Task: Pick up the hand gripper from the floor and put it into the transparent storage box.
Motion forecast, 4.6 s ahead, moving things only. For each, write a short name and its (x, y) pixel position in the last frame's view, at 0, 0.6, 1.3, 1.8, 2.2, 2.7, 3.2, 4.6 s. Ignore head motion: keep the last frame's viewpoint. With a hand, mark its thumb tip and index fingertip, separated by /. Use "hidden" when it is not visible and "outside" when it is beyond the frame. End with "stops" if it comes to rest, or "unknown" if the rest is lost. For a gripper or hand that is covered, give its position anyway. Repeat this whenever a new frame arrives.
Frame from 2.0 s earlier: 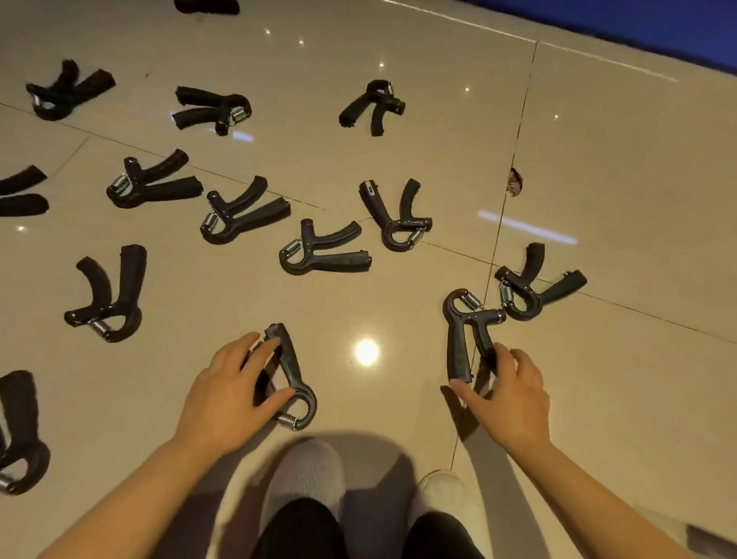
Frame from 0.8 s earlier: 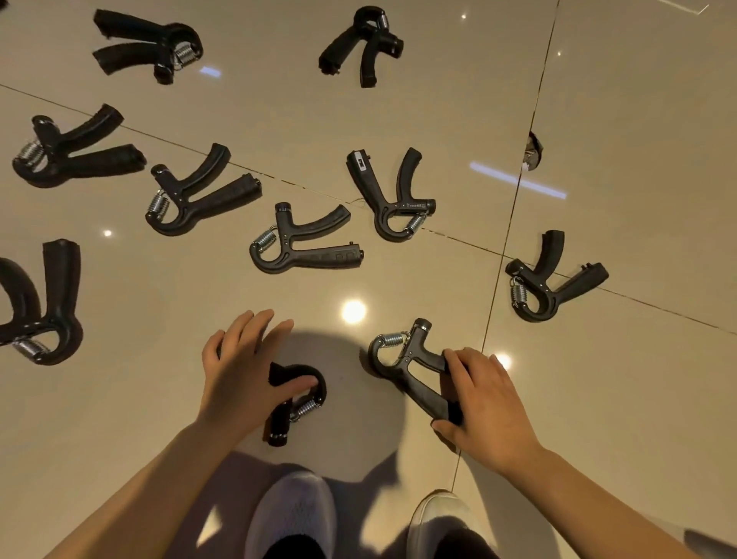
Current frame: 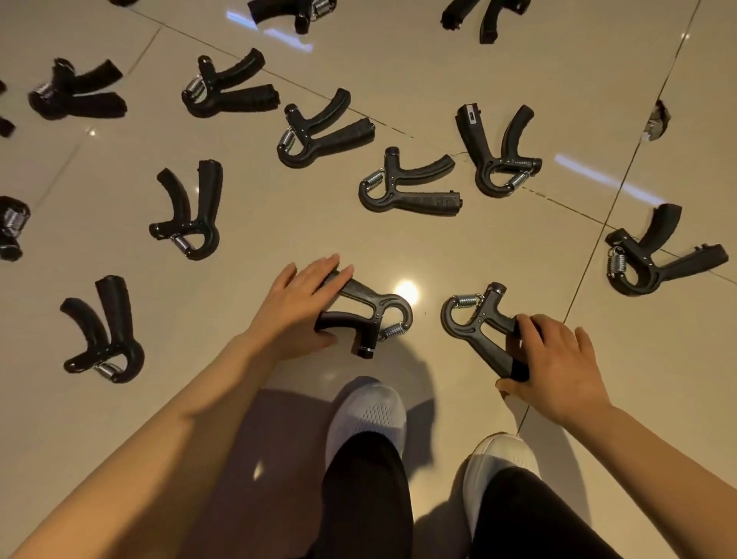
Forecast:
black hand gripper: (364, 313) (387, 344) hidden hidden outside outside outside outside
black hand gripper: (486, 328) (518, 367) hidden hidden outside outside outside outside
left hand: (334, 340)/(345, 268) (368, 387)/(352, 314) unknown
right hand: (497, 386)/(518, 321) (523, 439)/(562, 371) unknown

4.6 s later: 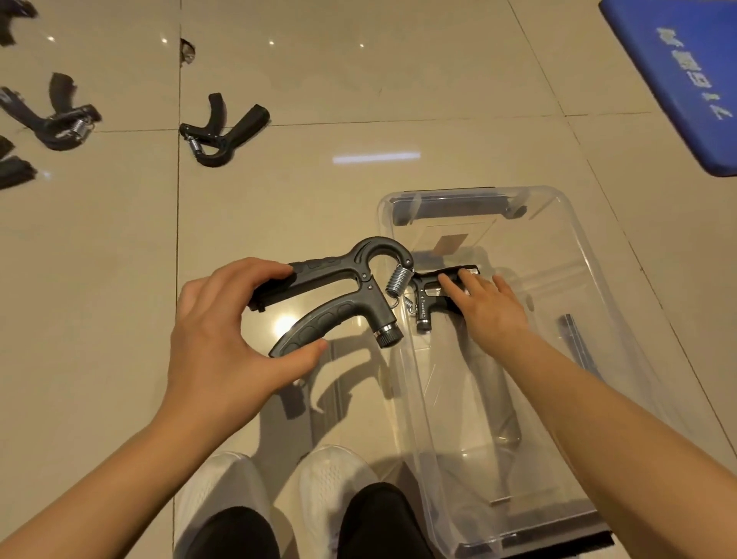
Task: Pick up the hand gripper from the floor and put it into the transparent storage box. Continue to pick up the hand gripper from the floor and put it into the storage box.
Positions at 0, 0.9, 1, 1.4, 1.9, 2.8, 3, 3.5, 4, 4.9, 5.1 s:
black hand gripper: (340, 294) (481, 331) (519, 315) (448, 360) (425, 369) (444, 352) (445, 350) (502, 427) hidden hidden hidden
left hand: (324, 346)/(299, 271) (468, 388)/(440, 267) (472, 449)/(443, 288) (461, 472)/(440, 301) (462, 473)/(439, 304) (462, 473)/(437, 305) (462, 471)/(437, 305) (366, 432)/(362, 333) unknown
right hand: (467, 305)/(444, 267) (534, 342)/(525, 305) (566, 326)/(569, 285) (452, 328)/(455, 306) (430, 386)/(427, 327) (435, 378)/(406, 334) (436, 383)/(406, 334) (616, 421)/(633, 333) unknown

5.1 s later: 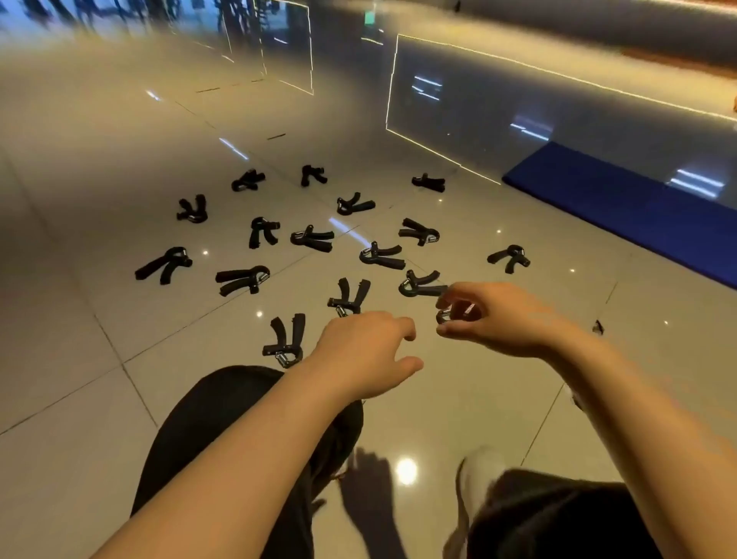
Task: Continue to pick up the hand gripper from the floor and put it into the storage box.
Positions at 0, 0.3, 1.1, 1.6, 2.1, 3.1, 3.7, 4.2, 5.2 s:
black hand gripper: (286, 341) (289, 340) (297, 338) (310, 326) (309, 328) (300, 332) (371, 327) (459, 433) outside
black hand gripper: (349, 297) (349, 297) (349, 297) (353, 305) (365, 318) (379, 321) (413, 349) (564, 477) outside
left hand: (424, 349)/(418, 321) (400, 309)/(397, 287) (308, 311)/(288, 296) (326, 325)/(315, 298) (353, 341)/(348, 311) (325, 358)/(342, 334) (362, 359)/(374, 334) (415, 482)/(462, 436) outside
right hand: (434, 327)/(432, 306) (470, 306)/(465, 284) (387, 313)/(377, 302) (376, 320)/(372, 313) (388, 332)/(375, 309) (407, 337)/(392, 314) (429, 374)/(419, 341) outside/(580, 471) outside

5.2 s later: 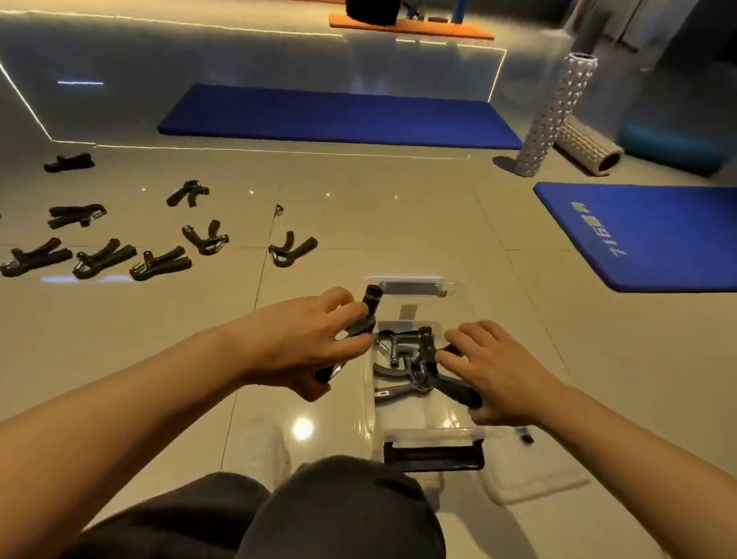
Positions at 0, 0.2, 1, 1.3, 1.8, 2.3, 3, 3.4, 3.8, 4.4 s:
black hand gripper: (355, 332) (377, 342) (370, 353) (359, 348) (359, 345) stops
black hand gripper: (440, 371) (422, 345) (385, 310) (384, 317) (394, 331) (391, 339) (393, 372) (392, 375) (390, 374) (400, 365)
left hand: (303, 401)/(357, 336) (345, 389)/(379, 342) (361, 395)/(351, 346) (360, 392)/(342, 342) (363, 390)/(346, 341) (363, 390)/(350, 338) (362, 388)/(344, 343) (362, 388)/(344, 342) (362, 387)/(343, 341) (365, 389)/(353, 338)
right hand: (476, 428)/(450, 366) (464, 426)/(446, 369) (410, 365)/(413, 326) (395, 342)/(414, 330) (424, 362)/(400, 341) (414, 364)/(404, 351) (417, 415)/(413, 398) (419, 414)/(420, 412) (412, 416)/(416, 407) (400, 389)/(402, 363)

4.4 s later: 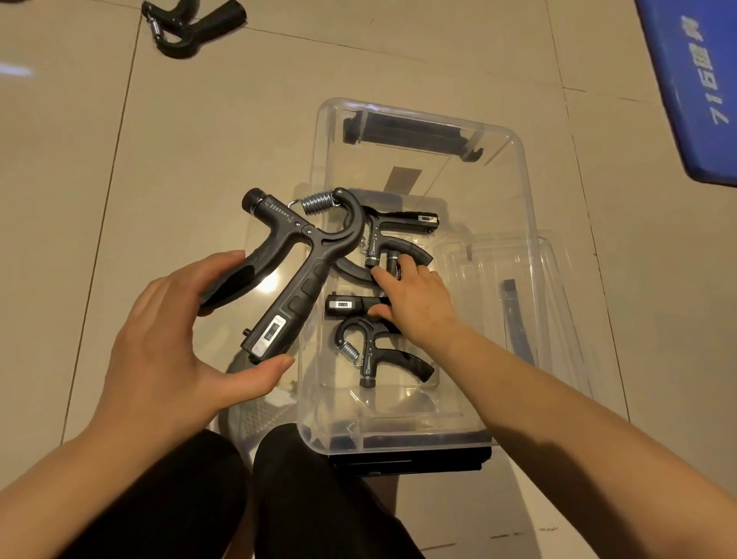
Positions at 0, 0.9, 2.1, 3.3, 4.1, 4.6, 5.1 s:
black hand gripper: (366, 293) (355, 314) (368, 314) (368, 314) (375, 318) (370, 323) (362, 328)
black hand gripper: (393, 234) (393, 234) (369, 251) (362, 257) (371, 262) stops
black hand gripper: (297, 263) (296, 254) (289, 245) (302, 243) (295, 246) (310, 248) (310, 250)
black hand gripper: (380, 350) (380, 350) (380, 350) (380, 350) (380, 350) (380, 350) (375, 383)
transparent storage box: (417, 282) (377, 310) (402, 317) (408, 326) stops
left hand: (292, 373)/(264, 250) (291, 355)/(246, 237) (291, 345)/(241, 234) (300, 346)/(252, 235) (297, 344)/(247, 236) (306, 343)/(259, 233) (307, 345)/(261, 237)
right hand: (370, 305)/(377, 263) (378, 318)/(352, 278) (406, 264)/(409, 263) (387, 251)/(386, 236) (324, 356)/(323, 285) (323, 362)/(319, 286) (401, 380)/(380, 338)

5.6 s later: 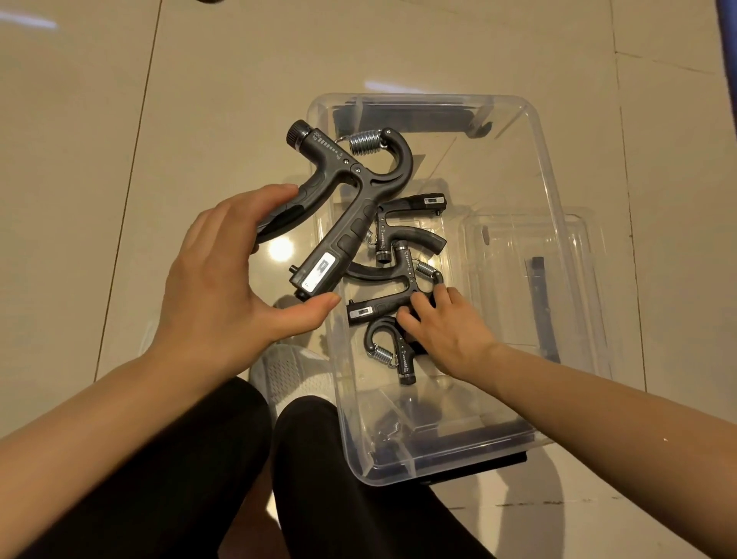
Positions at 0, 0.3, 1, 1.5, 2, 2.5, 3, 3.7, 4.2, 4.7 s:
black hand gripper: (401, 224) (401, 224) (401, 224) (411, 218) (415, 213) (406, 213) stops
black hand gripper: (346, 203) (343, 205) (347, 204) (349, 202) (350, 202) (356, 207) (454, 227) (403, 340) (411, 343) (409, 342)
black hand gripper: (402, 343) (399, 344) (405, 342) (426, 333) stops
left hand: (337, 298)/(294, 185) (335, 300)/(293, 185) (337, 299)/(298, 185) (339, 303)/(304, 187) (342, 299)/(307, 186) (340, 301)/(306, 200) (432, 354)/(419, 225) (388, 346)/(372, 227) stops
right hand: (429, 339)/(408, 305) (432, 340)/(418, 308) (411, 357)/(411, 308) (373, 252)/(410, 239) (385, 255)/(406, 218) (415, 228)/(427, 197) (437, 266)/(452, 239) (425, 325)/(408, 302) (436, 316)/(417, 298) (426, 326)/(415, 291)

